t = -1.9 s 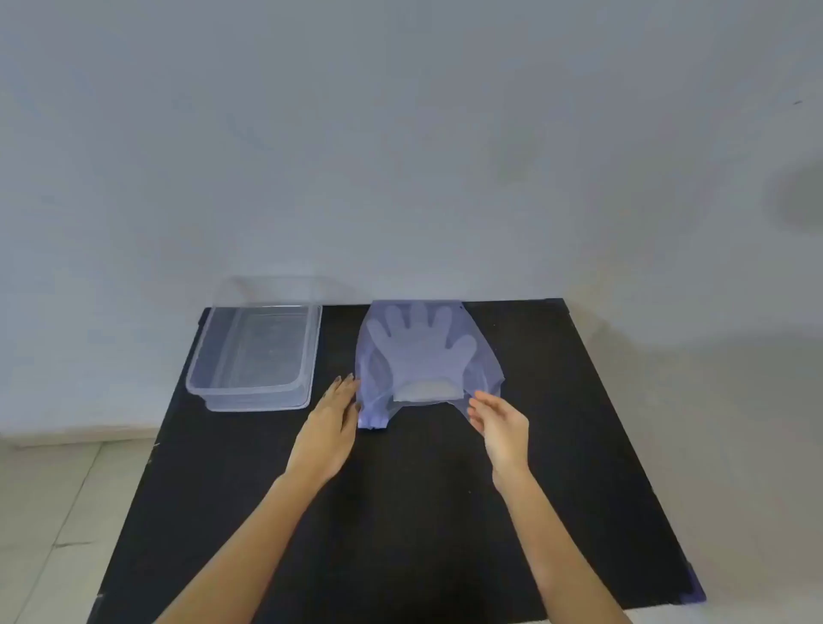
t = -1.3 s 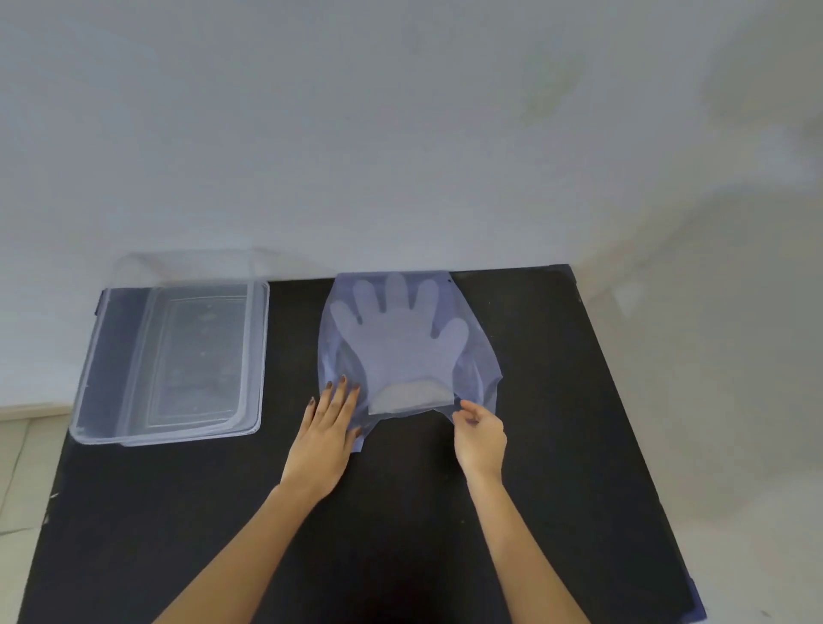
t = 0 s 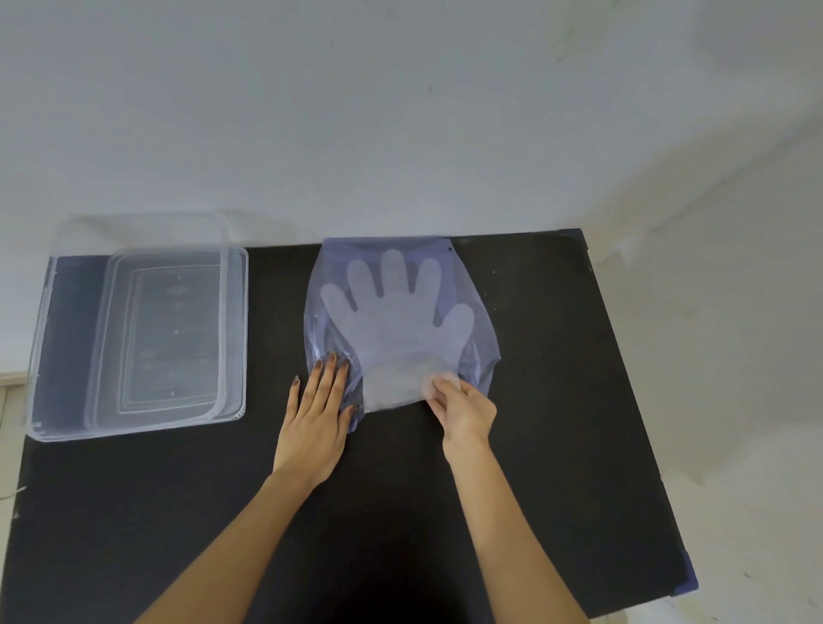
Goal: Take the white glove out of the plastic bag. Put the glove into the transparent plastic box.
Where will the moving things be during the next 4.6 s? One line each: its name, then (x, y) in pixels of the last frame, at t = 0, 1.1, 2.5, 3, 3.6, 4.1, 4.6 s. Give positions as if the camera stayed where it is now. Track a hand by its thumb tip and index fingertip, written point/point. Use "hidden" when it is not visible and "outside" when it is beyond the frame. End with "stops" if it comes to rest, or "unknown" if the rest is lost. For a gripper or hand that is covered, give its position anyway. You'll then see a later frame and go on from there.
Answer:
white translucent plastic glove: (399, 336) (410, 436) (404, 508) (411, 508) (407, 512) (408, 510) (359, 460)
left hand: (346, 403)/(339, 362) (344, 402)/(342, 362) (378, 548)/(371, 519) (375, 547)/(371, 515) (376, 561)/(360, 523) (375, 564)/(360, 526) (297, 540)/(286, 497)
right hand: (434, 385)/(440, 380) (460, 494)/(464, 480) (465, 522)/(468, 522) (465, 532)/(465, 496) (481, 533)/(476, 517) (471, 523)/(466, 484) (441, 469)/(435, 446)

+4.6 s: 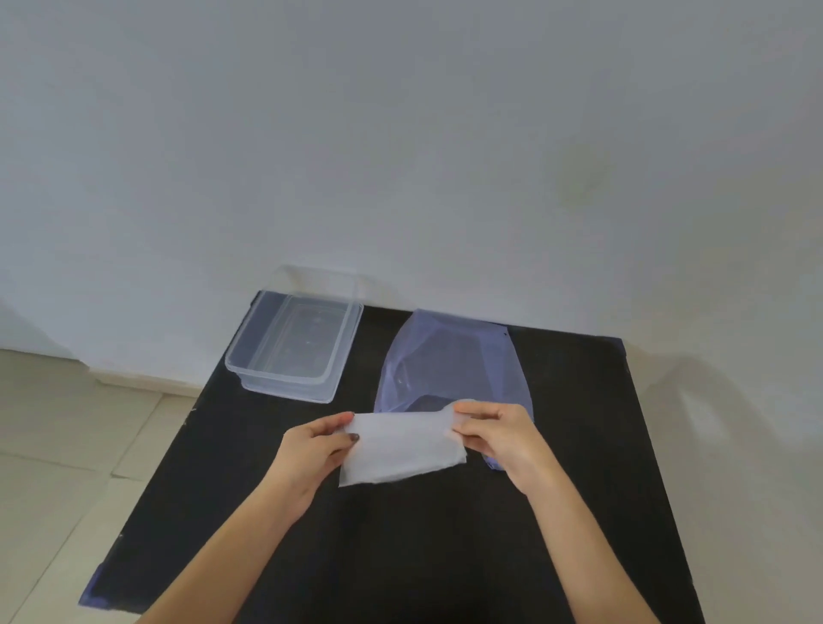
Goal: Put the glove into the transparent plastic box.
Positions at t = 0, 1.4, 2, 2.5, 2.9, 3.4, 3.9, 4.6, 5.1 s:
white translucent plastic glove: (401, 425) (291, 265) (296, 297) (290, 308) (291, 320) (290, 273) (288, 295) (296, 325) (302, 335)
left hand: (353, 440)/(352, 419) (252, 270)/(250, 237) (260, 303)/(258, 273) (256, 316)/(262, 280) (261, 326)/(264, 292) (257, 275)/(255, 235) (254, 308)/(262, 265) (280, 333)/(278, 295) (286, 352)/(304, 327)
right hand: (454, 426)/(453, 411) (331, 287)/(340, 267) (332, 313)/(343, 296) (322, 320)/(338, 304) (321, 331)/(336, 312) (330, 282)/(341, 257) (320, 321)/(315, 303) (303, 340)/(309, 334) (303, 340)/(313, 332)

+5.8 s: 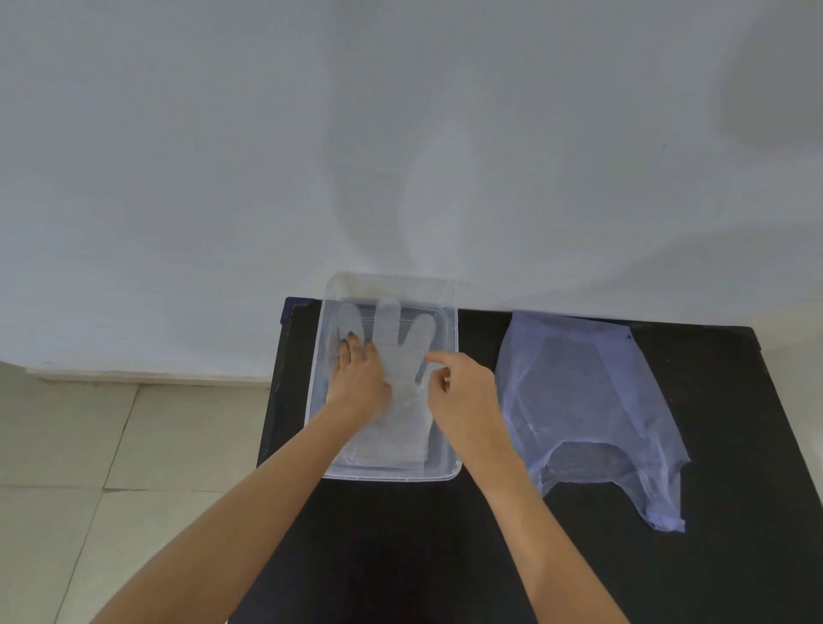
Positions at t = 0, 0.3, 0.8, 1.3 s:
left hand: (382, 376)/(364, 332) (384, 374)/(362, 328) (402, 364)/(394, 313) (425, 389)/(426, 341)
right hand: (439, 369)/(428, 347) (438, 352)/(423, 335) (452, 378)/(454, 352) (452, 389)/(452, 359)

